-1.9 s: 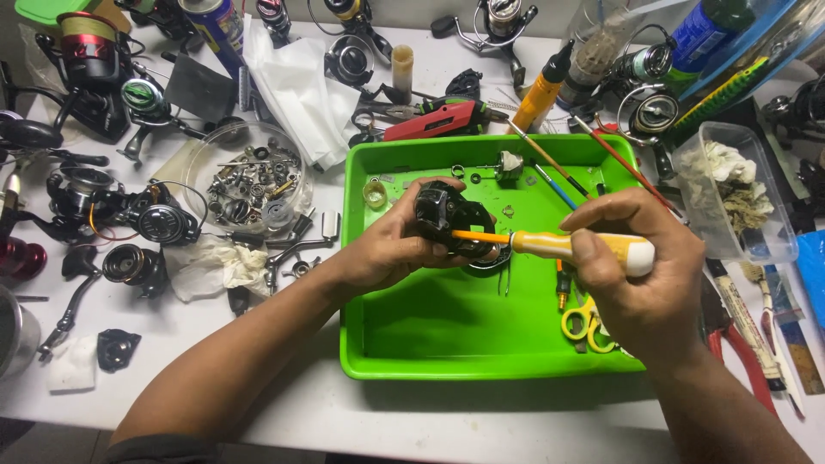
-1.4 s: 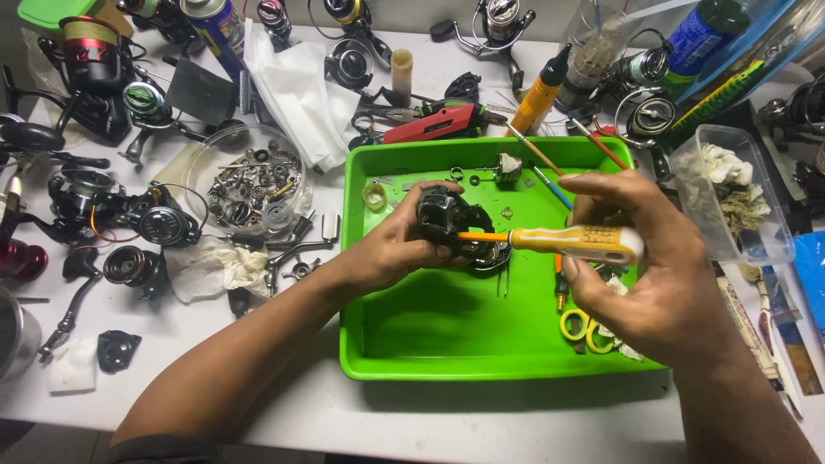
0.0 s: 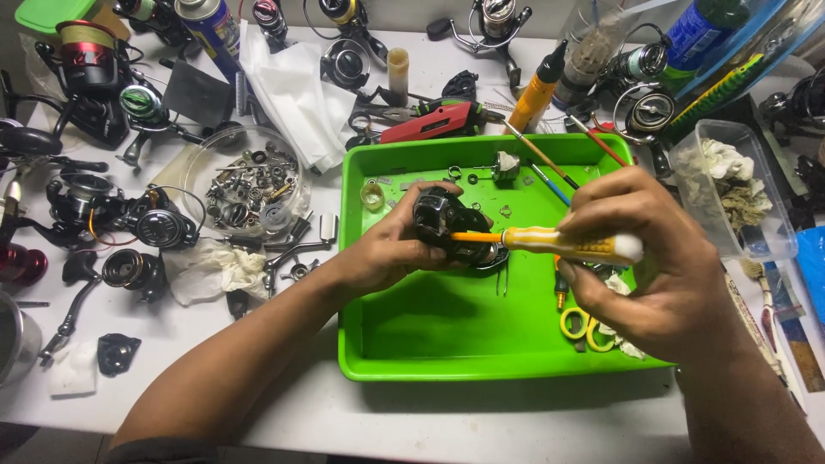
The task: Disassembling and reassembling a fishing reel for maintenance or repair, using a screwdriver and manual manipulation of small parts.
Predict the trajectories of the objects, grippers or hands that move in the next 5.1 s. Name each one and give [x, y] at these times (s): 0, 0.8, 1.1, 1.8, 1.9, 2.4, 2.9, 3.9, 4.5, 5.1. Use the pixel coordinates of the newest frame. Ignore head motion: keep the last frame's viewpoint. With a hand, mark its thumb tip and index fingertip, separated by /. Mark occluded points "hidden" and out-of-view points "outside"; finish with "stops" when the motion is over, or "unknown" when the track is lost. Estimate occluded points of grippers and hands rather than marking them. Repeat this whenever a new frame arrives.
black baitcasting reel body: [451, 226] [461, 239] [434, 203] [438, 214] [439, 218] [439, 228] [450, 240] [455, 241] [455, 244] [462, 256]
yellow and white screwdriver: [549, 241] [520, 278] [558, 237] [491, 349] stops
dark metal tweezers: [501, 277] [501, 277] [501, 277] [513, 258] [514, 255] [522, 241] [486, 246] [475, 259] [468, 260] [469, 260]
left hand: [440, 256]/[454, 195] [453, 269]/[471, 206] [418, 233]/[431, 167] [420, 247]/[445, 183] [417, 249]/[450, 181] [414, 255]/[450, 197] [424, 261]/[464, 210] [428, 259]/[466, 215] [429, 259]/[465, 222] [444, 255]/[470, 247]
right hand: [559, 267]/[573, 229] [484, 280]/[485, 250] [543, 257]/[540, 212] [519, 278]/[504, 269] [522, 275]/[505, 265] [533, 253]/[534, 240] [505, 272]/[489, 244] [477, 267]/[479, 249] [473, 267]/[477, 253] [495, 272]/[481, 260]

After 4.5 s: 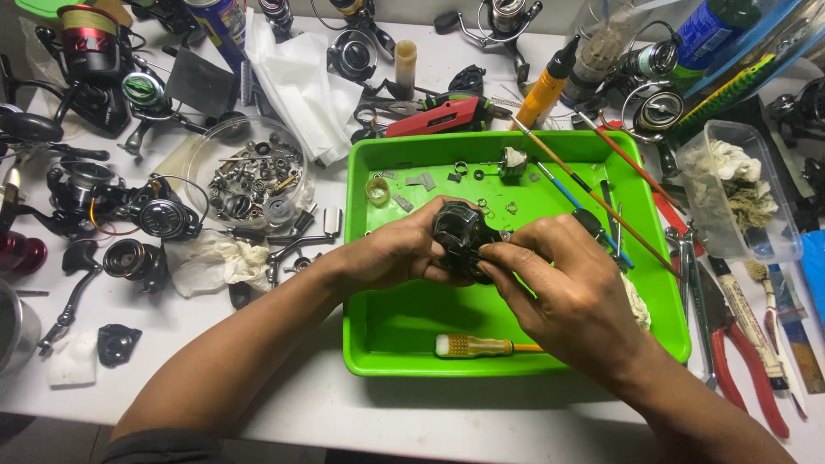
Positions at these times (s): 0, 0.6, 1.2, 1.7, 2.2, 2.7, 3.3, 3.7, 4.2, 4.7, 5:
black baitcasting reel body: [463, 240] [470, 252] [466, 238] [466, 239] [466, 239] [464, 237] [466, 235] [468, 252] [464, 258] [467, 223] [468, 225]
dark metal tweezers: [480, 256] [480, 256] [484, 244] [482, 245] [481, 247] [480, 244] [479, 244] [481, 250] [483, 258] [481, 239] [480, 239]
left hand: [437, 255]/[473, 218] [452, 251]/[478, 243] [448, 240]/[470, 227] [448, 242]/[473, 225] [448, 241]/[473, 223] [445, 239]/[473, 219] [447, 244]/[474, 210] [451, 243]/[482, 232] [454, 233]/[477, 255] [442, 228]/[467, 192] [444, 230]/[467, 190]
right hand: [483, 263]/[487, 250] [505, 269]/[491, 257] [500, 253]/[497, 234] [494, 255]/[493, 236] [493, 256]/[494, 238] [493, 254]/[494, 236] [491, 252]/[493, 239] [501, 259]/[496, 243] [516, 273]/[499, 256] [497, 251]/[501, 231] [495, 253]/[499, 233]

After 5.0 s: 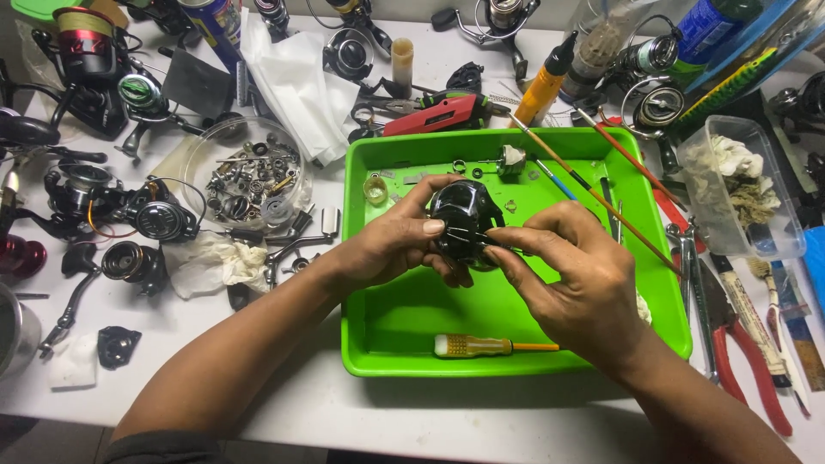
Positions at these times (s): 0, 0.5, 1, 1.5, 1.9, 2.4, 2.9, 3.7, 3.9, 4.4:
black baitcasting reel body: [465, 224] [466, 245] [460, 231] [464, 227] [465, 231] [462, 223] [465, 229] [461, 226] [463, 227] [464, 242]
left hand: [441, 230]/[465, 188] [450, 228]/[478, 223] [438, 224]/[470, 202] [440, 228]/[465, 191] [443, 228]/[468, 200] [437, 223]/[463, 189] [440, 229]/[465, 191] [436, 229]/[467, 188] [440, 230]/[471, 187] [443, 228]/[475, 208]
right hand: [492, 252]/[496, 232] [512, 264]/[492, 247] [498, 251]/[503, 229] [490, 251]/[494, 230] [495, 249]/[495, 234] [496, 248]/[501, 227] [490, 250]/[493, 233] [495, 250]/[501, 228] stops

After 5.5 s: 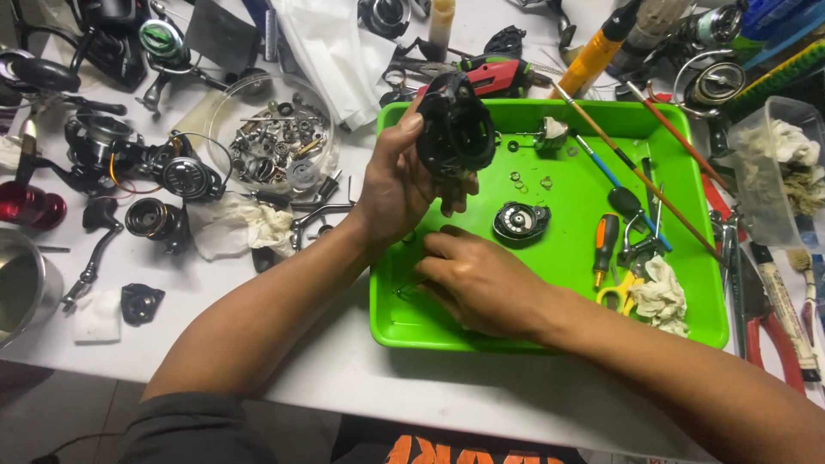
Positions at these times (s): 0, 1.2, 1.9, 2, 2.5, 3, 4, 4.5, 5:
black baitcasting reel body: [455, 126] [459, 131] [461, 133] [461, 132] [463, 139] [462, 144] [465, 149] [473, 177] [485, 207]
dark metal tweezers: [410, 290] [413, 291] [411, 299] [410, 304] [414, 303] [421, 300] [474, 255] [500, 280] [532, 272]
left hand: [415, 119]/[457, 88] [423, 125]/[465, 105] [426, 129]/[466, 105] [421, 130]/[464, 95] [421, 133]/[471, 104] [422, 131]/[477, 111] [427, 134]/[487, 115] [435, 157]/[508, 131] [457, 185]/[522, 153]
right hand: [423, 287]/[430, 280] [417, 292]/[430, 285] [416, 301]/[423, 293] [425, 306]/[434, 299] [427, 307]/[437, 296] [435, 295]/[436, 289] [495, 259]/[483, 248] [533, 273]/[512, 263] [527, 250]/[542, 209]

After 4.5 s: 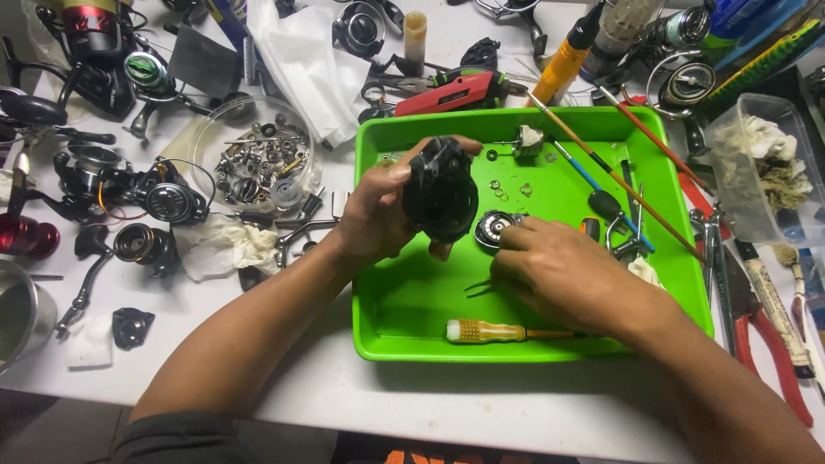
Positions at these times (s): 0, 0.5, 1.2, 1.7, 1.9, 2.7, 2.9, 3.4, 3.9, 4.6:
black baitcasting reel body: [441, 189] [454, 218] [489, 209] [507, 208] [506, 210] [504, 247] [504, 249] [504, 258] [500, 242] [435, 184]
dark metal tweezers: [483, 287] [502, 282] stops
left hand: [400, 173]/[475, 143] [421, 199]/[491, 163] [457, 208]/[495, 157] [471, 207]/[503, 185] [476, 215]/[497, 205] [490, 264]/[512, 164] [488, 292]/[512, 185] [503, 295]/[528, 216] [489, 253]/[521, 205] [439, 213]/[458, 140]
right hand: [516, 280]/[495, 270] [499, 259]/[511, 217] [489, 260]/[521, 180] [515, 225]/[519, 180] [528, 207]/[528, 163] [533, 212]/[509, 172] [529, 225]/[516, 165] [545, 230]/[523, 169] [565, 209]/[542, 158] [535, 240]/[529, 212]

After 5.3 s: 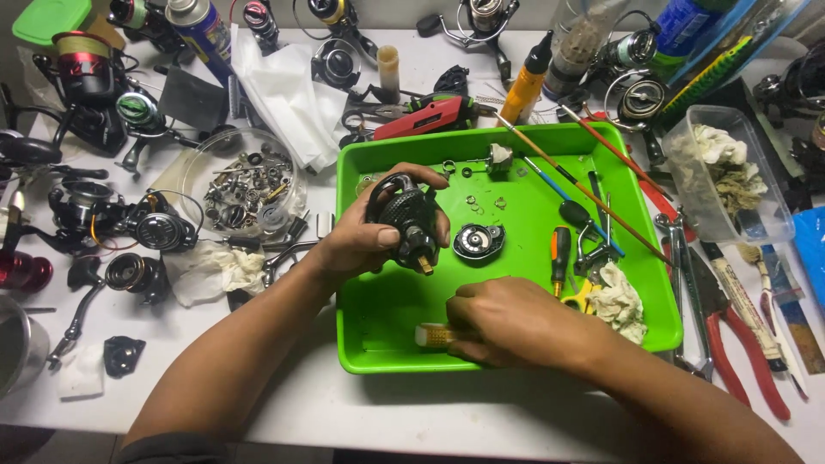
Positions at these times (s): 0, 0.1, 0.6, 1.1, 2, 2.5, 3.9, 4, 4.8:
black baitcasting reel body: [405, 222] [403, 223] [395, 218] [402, 206] [405, 203] stops
yellow and white screwdriver: [451, 336] [451, 332] [535, 246] [600, 165] [520, 231] [519, 237] [527, 225] [525, 227] [529, 209]
left hand: [391, 243]/[443, 180] [389, 240]/[443, 184] [375, 214]/[432, 184] [391, 214]/[429, 171] [424, 236]/[424, 166] [436, 233]/[426, 174] [438, 223]/[427, 178] [436, 219]/[425, 176] [435, 216]/[423, 175]
right hand: [459, 348]/[463, 326] [466, 349]/[464, 323] [526, 284]/[522, 238] [614, 205]/[638, 154] [529, 249]/[519, 220] [528, 267]/[512, 223] [560, 216]/[550, 166] [590, 208]/[551, 179] [581, 193]/[553, 166]

